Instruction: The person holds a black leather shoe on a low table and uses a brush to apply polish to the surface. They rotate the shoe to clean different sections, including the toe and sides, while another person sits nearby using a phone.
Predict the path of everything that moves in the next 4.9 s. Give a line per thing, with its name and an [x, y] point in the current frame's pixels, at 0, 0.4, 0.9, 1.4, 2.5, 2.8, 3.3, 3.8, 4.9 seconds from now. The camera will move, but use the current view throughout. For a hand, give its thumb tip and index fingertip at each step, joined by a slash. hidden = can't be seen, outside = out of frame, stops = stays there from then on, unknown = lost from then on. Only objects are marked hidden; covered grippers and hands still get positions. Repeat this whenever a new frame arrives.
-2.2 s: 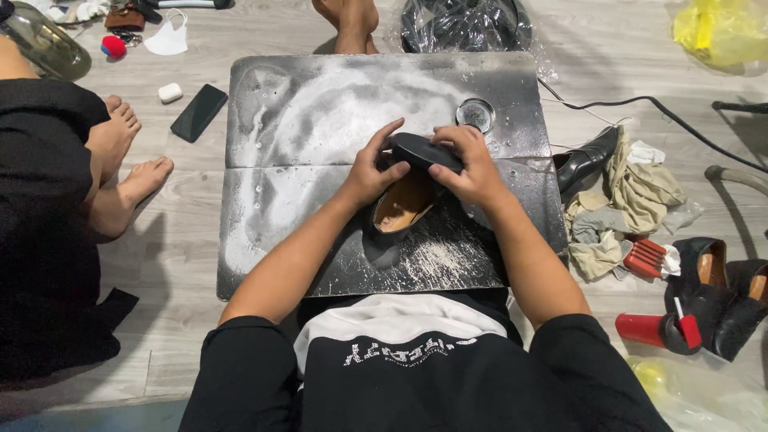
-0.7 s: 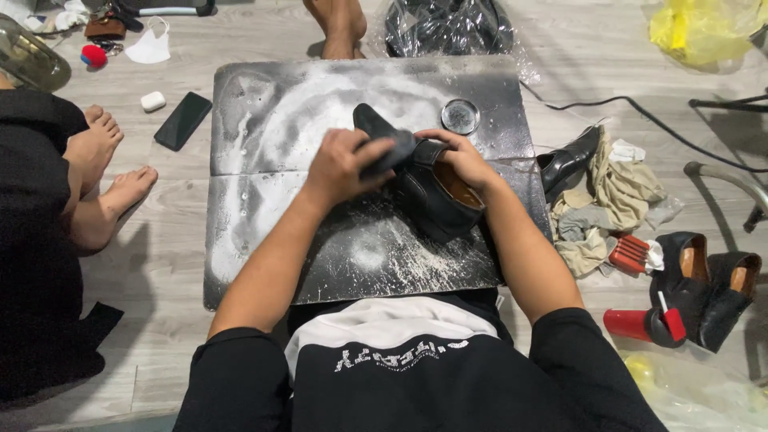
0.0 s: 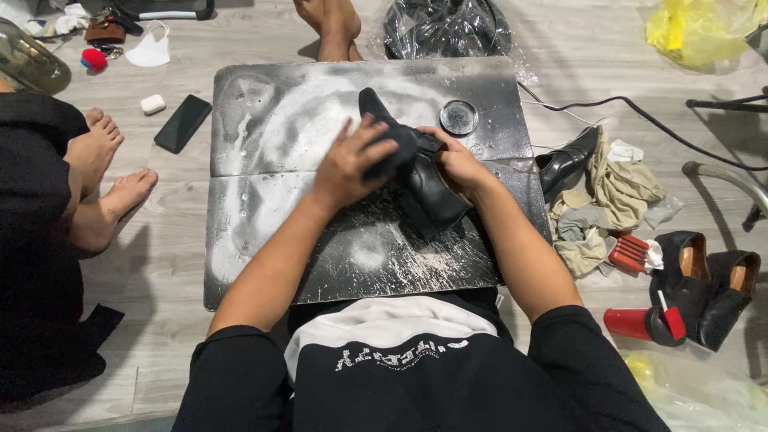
black leather loafer: [420, 175] [422, 171] [410, 147] [406, 168] [416, 183] [412, 174] [390, 183] stops
black oval shoe brush: [391, 154] [397, 150] [427, 187] [357, 121] [398, 152] [413, 139] [417, 138] [419, 148] [432, 137]
left hand: [389, 173]/[395, 143] [398, 168]/[404, 139] [425, 203]/[435, 183] [367, 136]/[357, 107] [410, 178]/[373, 115] [408, 178]/[376, 111] [378, 179]/[384, 123] [382, 181]/[384, 124] [381, 180]/[396, 142]
right hand: [430, 163]/[415, 132] [432, 164]/[414, 130] [433, 164]/[412, 132] [427, 161]/[408, 123] [410, 169]/[431, 144] [420, 152]/[438, 118] [415, 162]/[441, 150] [419, 158]/[421, 130] [424, 155]/[436, 120]

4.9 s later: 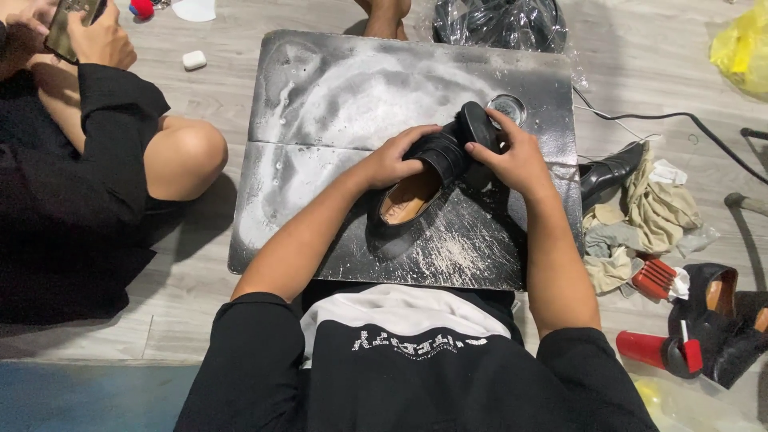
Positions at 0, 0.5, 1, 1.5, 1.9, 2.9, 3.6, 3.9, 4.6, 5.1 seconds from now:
black oval shoe brush: [479, 130] [480, 129] [480, 128] [480, 128] [481, 132] [475, 133] [471, 147] [468, 142] [477, 130] [477, 129]
right hand: [468, 147]/[485, 113] [467, 146]/[484, 111] [467, 146]/[485, 111] [469, 146]/[485, 112] [474, 150]/[485, 118] [468, 152]/[476, 117] [467, 167]/[468, 129] [462, 160]/[465, 122] [469, 147]/[479, 116] [471, 145]/[480, 115]

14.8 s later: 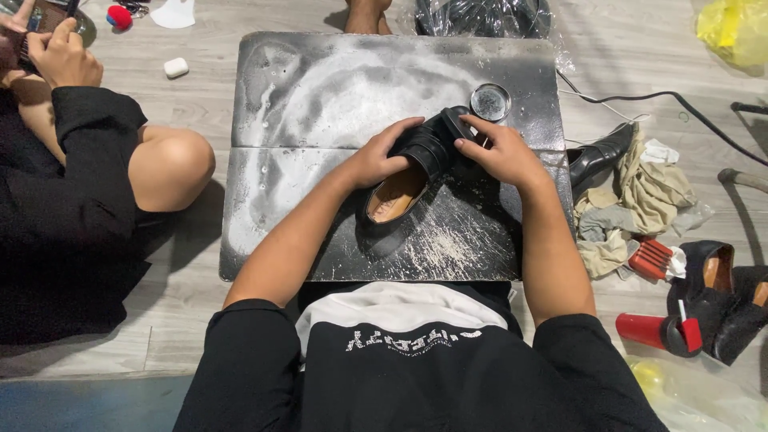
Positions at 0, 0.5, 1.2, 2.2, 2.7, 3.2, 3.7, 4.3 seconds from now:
black oval shoe brush: [457, 127] [456, 132] [460, 120] [453, 134] [476, 115] stops
right hand: [462, 146]/[464, 122] [454, 154]/[459, 120] [458, 143]/[467, 111] [451, 156]/[453, 119] [465, 131]/[484, 102] stops

